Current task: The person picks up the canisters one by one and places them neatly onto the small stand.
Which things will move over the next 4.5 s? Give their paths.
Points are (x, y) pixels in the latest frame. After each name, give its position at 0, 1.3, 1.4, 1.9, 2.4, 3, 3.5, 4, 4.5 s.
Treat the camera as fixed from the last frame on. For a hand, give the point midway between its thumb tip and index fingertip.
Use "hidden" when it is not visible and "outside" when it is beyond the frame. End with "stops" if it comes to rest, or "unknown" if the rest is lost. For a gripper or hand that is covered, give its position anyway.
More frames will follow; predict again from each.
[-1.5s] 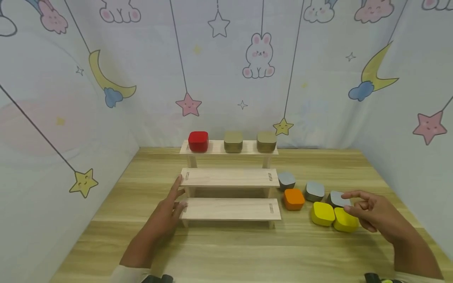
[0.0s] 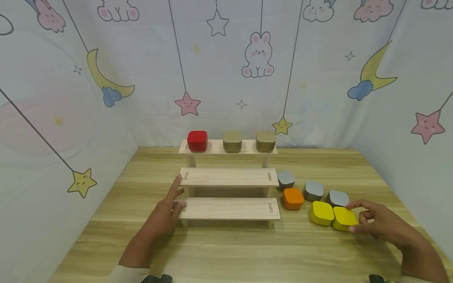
yellow canister: (345, 219) (345, 219) (345, 219) (344, 220) (349, 221) (351, 212) (332, 204) (299, 192) (272, 181)
right hand: (341, 216) (341, 217) (341, 218) (340, 218) (345, 218) (347, 211) (328, 204) (297, 193) (271, 182)

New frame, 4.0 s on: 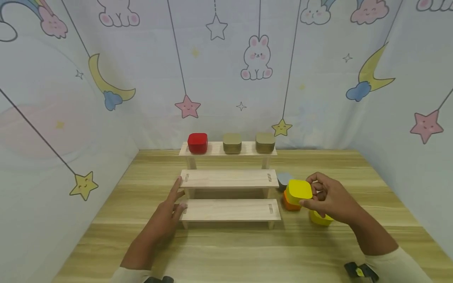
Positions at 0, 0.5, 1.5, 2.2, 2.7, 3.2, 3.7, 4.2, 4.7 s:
yellow canister: (299, 193) (271, 181) (228, 174) (206, 173) (198, 173) stops
right hand: (297, 194) (271, 183) (228, 176) (207, 174) (197, 174) (194, 175) (194, 174) (201, 175) (219, 182)

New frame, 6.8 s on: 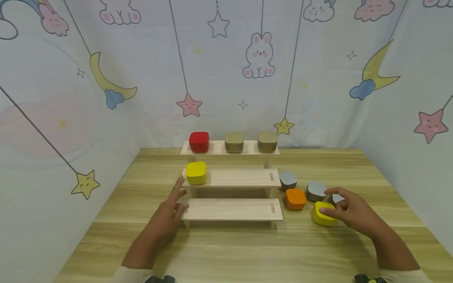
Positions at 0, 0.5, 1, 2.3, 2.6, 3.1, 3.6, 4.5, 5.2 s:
yellow canister: (324, 214) (324, 214) (325, 214) (324, 209) (320, 206) (311, 198) (290, 189) (254, 174) (235, 172)
right hand: (315, 200) (317, 209) (317, 210) (315, 207) (313, 205) (303, 196) (282, 190) (247, 174) (230, 172)

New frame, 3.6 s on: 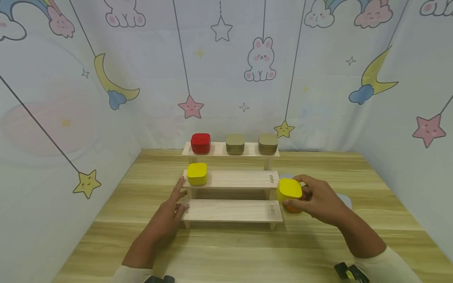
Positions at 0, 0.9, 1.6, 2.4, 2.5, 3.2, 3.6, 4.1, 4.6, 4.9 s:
yellow canister: (290, 190) (255, 175) (236, 173) stops
right hand: (282, 191) (248, 176) (230, 174) (228, 175) (228, 175) (234, 174) (245, 179) (257, 185) (268, 192) (282, 190)

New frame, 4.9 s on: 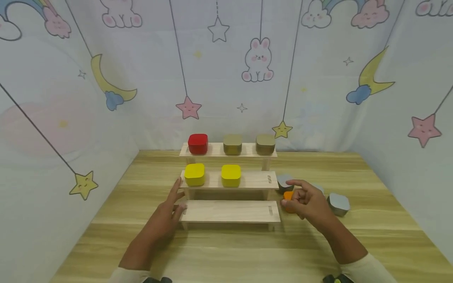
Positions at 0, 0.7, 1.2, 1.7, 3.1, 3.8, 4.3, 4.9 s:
orange canister: (289, 201) (289, 201) (292, 200) (293, 200) (298, 186) (295, 176) (281, 172) (267, 174)
right hand: (279, 190) (286, 193) (286, 197) (287, 198) (292, 184) (290, 174) (275, 171) (263, 172)

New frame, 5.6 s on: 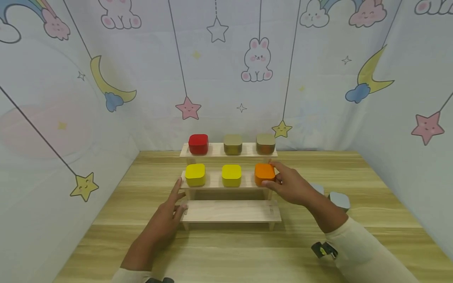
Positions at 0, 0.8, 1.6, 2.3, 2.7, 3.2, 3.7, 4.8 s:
right hand: (261, 172) (261, 172) (271, 176) (295, 182) (306, 184) (320, 183) (329, 191) (330, 200)

